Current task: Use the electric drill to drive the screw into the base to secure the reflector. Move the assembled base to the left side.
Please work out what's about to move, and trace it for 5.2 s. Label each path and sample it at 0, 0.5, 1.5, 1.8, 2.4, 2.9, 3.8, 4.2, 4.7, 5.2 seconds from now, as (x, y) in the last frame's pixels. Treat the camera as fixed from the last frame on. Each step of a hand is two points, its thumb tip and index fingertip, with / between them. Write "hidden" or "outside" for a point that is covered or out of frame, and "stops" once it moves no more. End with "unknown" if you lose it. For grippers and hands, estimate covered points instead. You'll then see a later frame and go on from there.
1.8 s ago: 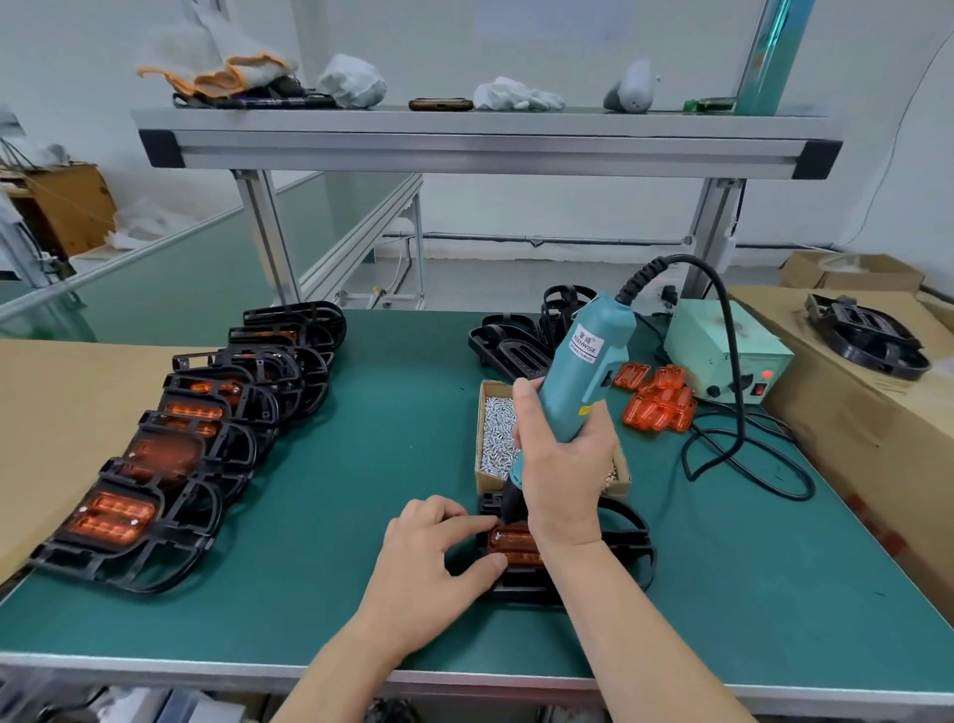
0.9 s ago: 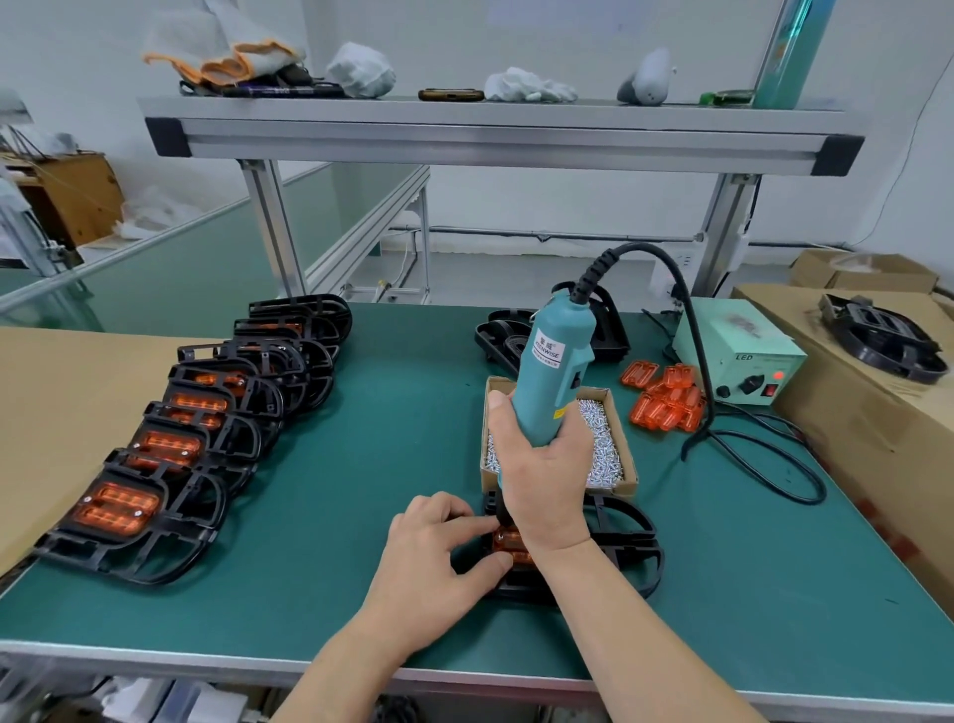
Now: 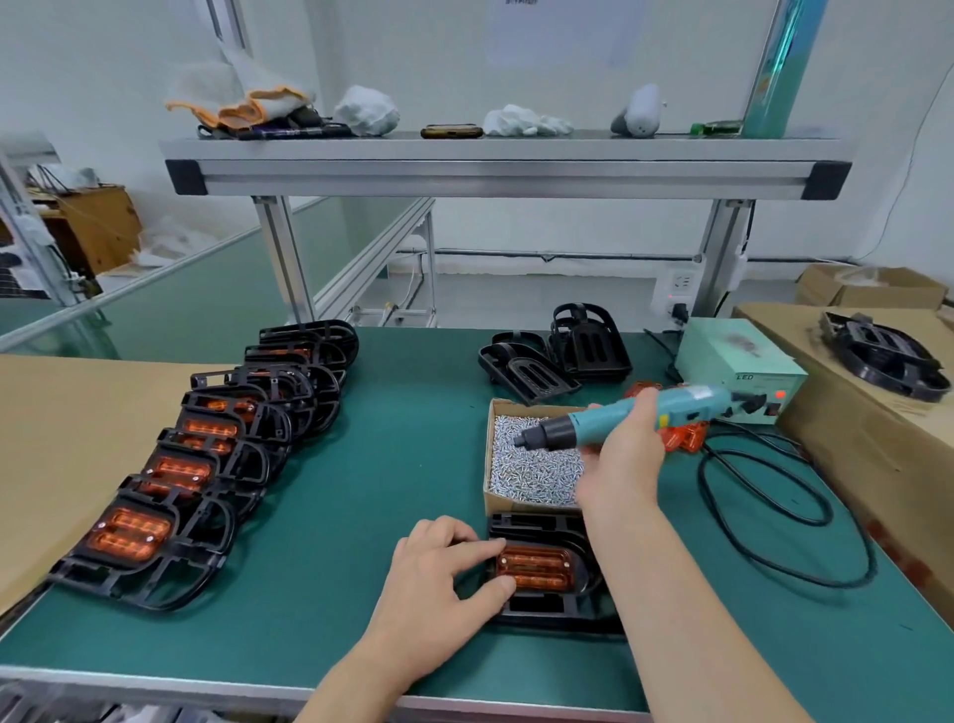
teal electric drill: (634, 416) (580, 432) stops
black base with orange reflector: (558, 574) (558, 570) (582, 581) (583, 580) (497, 511) (420, 388) (425, 377) stops
left hand: (513, 577)/(511, 538) (512, 577)/(511, 537) (512, 575)/(509, 536) (483, 556)/(491, 516) (451, 518)/(465, 498) (402, 417)/(405, 423) (403, 394)/(396, 395) unknown
right hand: (642, 387)/(620, 398) (573, 420)/(561, 431) (618, 511)/(640, 512) (626, 523)/(626, 529) (542, 523)/(547, 538) (512, 521)/(516, 552) (483, 438)/(502, 462) (473, 447)/(492, 467) stops

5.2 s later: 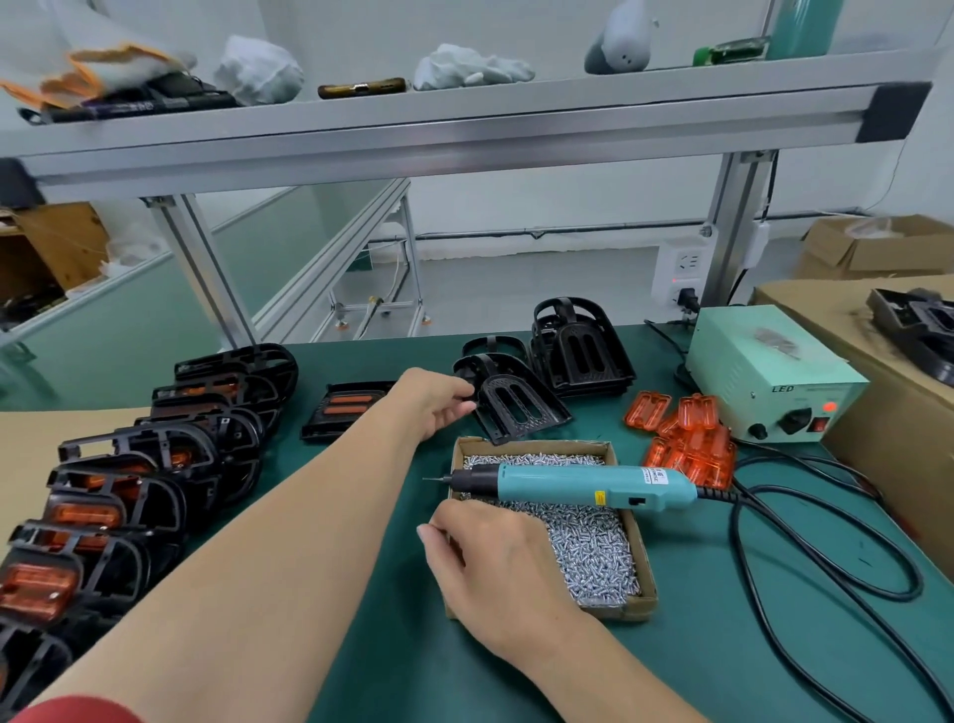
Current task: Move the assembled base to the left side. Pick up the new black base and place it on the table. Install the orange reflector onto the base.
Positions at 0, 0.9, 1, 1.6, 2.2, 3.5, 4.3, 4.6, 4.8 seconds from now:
black plastic base: (511, 397) (420, 459) (408, 497) outside outside outside stops
orange reflector: hidden hidden hidden hidden hidden (657, 418) (549, 533) (500, 630) (485, 654)
left hand: (471, 392)/(465, 392) (409, 469)/(392, 465) (423, 522)/(390, 519) outside (535, 716)/(516, 690) (360, 564)/(367, 579) (365, 560)/(368, 568) (419, 586)/(438, 578) (468, 647)/(482, 581)
right hand: (426, 524)/(447, 547) (505, 477)/(512, 507) (522, 478)/(529, 509) (647, 484)/(637, 507) (645, 489)/(637, 513) (644, 414)/(639, 417) (549, 569)/(552, 571) (505, 694)/(505, 687) (495, 716)/(493, 722)

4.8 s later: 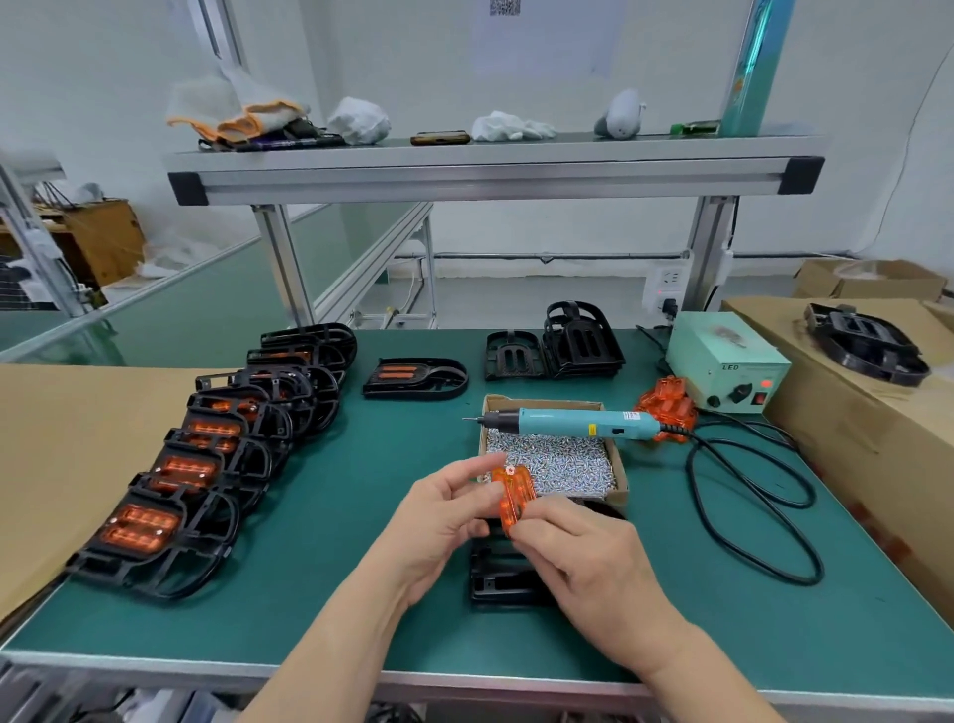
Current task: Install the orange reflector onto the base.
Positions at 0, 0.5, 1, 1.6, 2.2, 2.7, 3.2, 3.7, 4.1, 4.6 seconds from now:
black plastic base: (519, 566) (519, 566) (519, 566) (519, 566) (519, 566) (519, 566) (519, 566) (540, 576) (539, 570) (549, 553)
orange reflector: (514, 496) (516, 500) (514, 510) (511, 519) (516, 547) (512, 551) stops
left hand: (505, 488)/(511, 461) (505, 507)/(494, 474) (508, 527)/(494, 476) (490, 546)/(488, 498) (498, 565)/(492, 527) (476, 535)/(490, 525) (479, 538)/(477, 541) (481, 568)/(493, 535) (481, 574)/(494, 538) (489, 573)/(496, 534)
right hand: (520, 528)/(519, 533) (527, 529)/(548, 495) (531, 534)/(550, 500) (550, 533)/(549, 489) (560, 529)/(549, 542) (550, 528)/(546, 551) (547, 527)/(542, 548) (552, 524)/(545, 547) (550, 526)/(544, 550) (577, 504)/(553, 518)

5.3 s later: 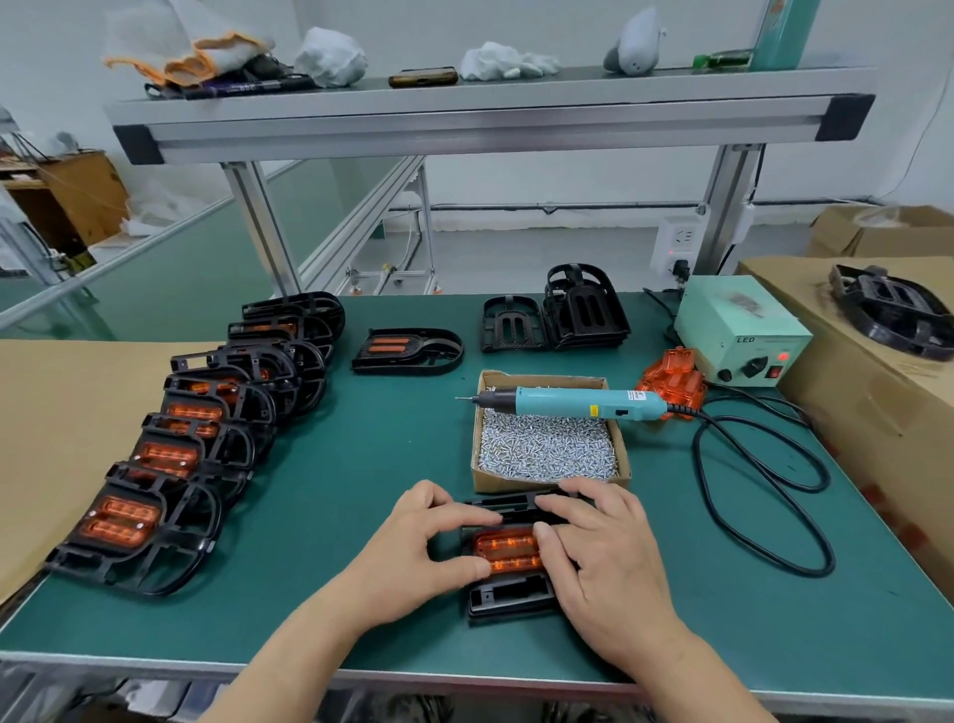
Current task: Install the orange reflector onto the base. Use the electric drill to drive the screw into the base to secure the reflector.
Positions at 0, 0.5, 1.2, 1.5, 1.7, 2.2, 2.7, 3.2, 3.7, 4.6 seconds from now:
teal electric drill: (572, 402) (572, 402) (635, 368) (659, 369) (661, 370) (663, 370) (665, 363) (665, 368) (661, 376) (623, 387)
black plastic base: (534, 566) (549, 547) (554, 546) (554, 546) (554, 546) (554, 546) (554, 546) (554, 546) (554, 546) (556, 557)
orange reflector: (510, 550) (517, 541) (516, 541) (516, 541) (516, 541) (516, 541) (516, 541) (516, 541) (516, 541) (530, 541)
small silver screw: hidden hidden hidden hidden hidden (537, 446) (533, 450) (531, 458) (529, 484) hidden
left hand: (492, 561)/(502, 524) (491, 544)/(497, 539) (485, 471)/(488, 476) (544, 457)/(547, 435) (546, 456)/(544, 454) (531, 449)/(535, 447) (522, 462)/(529, 452) (527, 469)/(527, 462) (525, 494)/(531, 475) (525, 532)/(522, 530)
right hand: (544, 516)/(538, 538) (575, 406)/(569, 421) (618, 339)/(622, 345) (638, 336)/(649, 336) (651, 326)/(652, 336) (634, 330)/(647, 339) (635, 318)/(642, 334) (632, 321)/(642, 339) (622, 335)/(641, 357) (573, 375)/(585, 394)

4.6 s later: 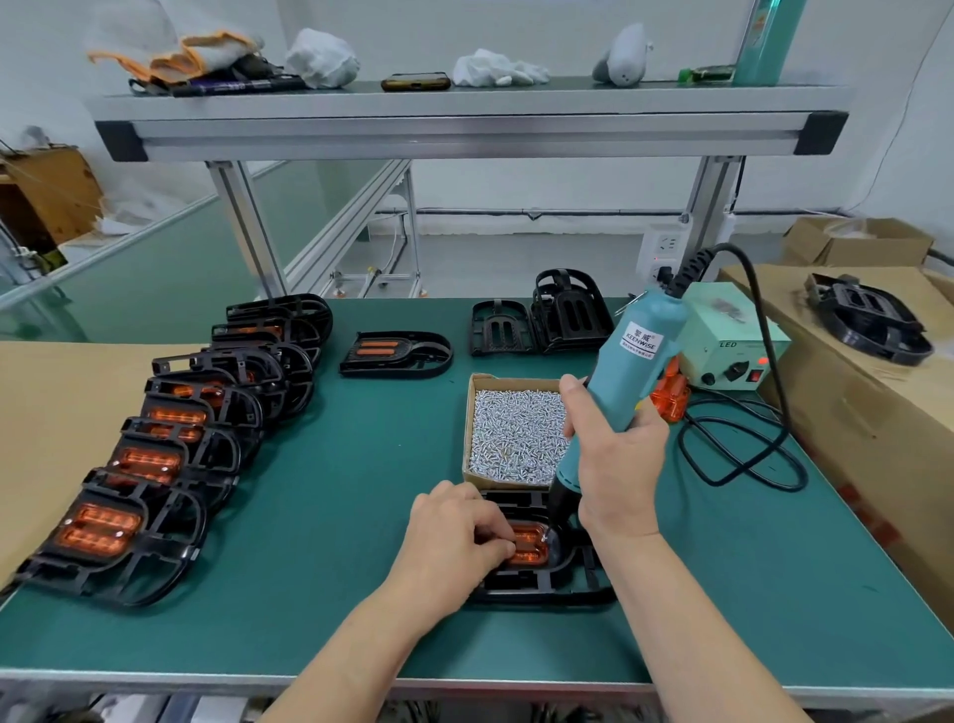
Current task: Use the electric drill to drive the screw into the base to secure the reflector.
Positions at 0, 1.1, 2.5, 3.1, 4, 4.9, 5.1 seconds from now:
teal electric drill: (616, 391) (587, 398) (632, 435) (630, 435) (611, 405) stops
small silver screw: hidden hidden hidden (509, 451) (492, 482) stops
left hand: (517, 534)/(514, 533) (517, 538)/(516, 540) (496, 441)/(515, 446) (492, 457)/(506, 445) (475, 497)/(479, 483) (475, 496)/(483, 489) (477, 497)/(492, 493)
right hand: (567, 378)/(578, 397) (533, 397)/(546, 420) (627, 385)/(613, 403) (628, 380)/(613, 399) (618, 346)/(603, 367) (608, 351)/(596, 370) (607, 351)/(596, 370)

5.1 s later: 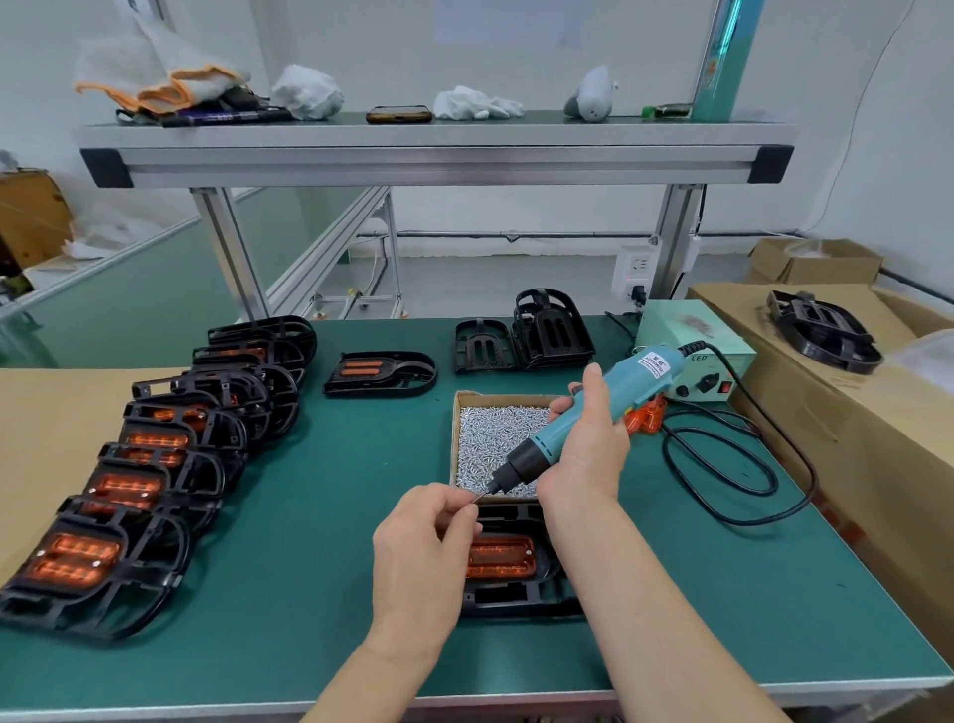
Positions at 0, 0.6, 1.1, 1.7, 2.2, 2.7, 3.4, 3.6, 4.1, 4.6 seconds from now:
teal electric drill: (589, 416) (579, 395) (526, 398) (508, 395) (499, 399) (487, 403) (559, 409) (549, 420) stops
black plastic base: (537, 564) (527, 567) (515, 573) (511, 572) (510, 573) (507, 575) (528, 562) (529, 562) (539, 562) (527, 514)
orange reflector: (499, 558) (498, 556) (490, 558) (486, 557) (485, 558) (482, 558) (498, 557) (499, 557) (502, 557) (499, 537)
small silver screw: (475, 501) (479, 523) hidden hidden hidden hidden hidden hidden hidden hidden
left hand: (466, 511)/(480, 506) (513, 605)/(474, 492) (512, 609)/(473, 500) (515, 609)/(477, 515) (513, 608)/(480, 523) (512, 606)/(485, 518) (516, 610)/(472, 498) (515, 608)/(472, 497) (525, 635)/(510, 527) (501, 519)/(492, 505)
right hand: (586, 365)/(577, 384) (558, 356)/(558, 378) (486, 388)/(493, 415) (467, 392)/(478, 417) (459, 396)/(472, 423) (446, 405)/(460, 427) (558, 380)/(551, 396) (537, 398)/(539, 409) (555, 432)/(549, 429) (534, 432)/(525, 448)

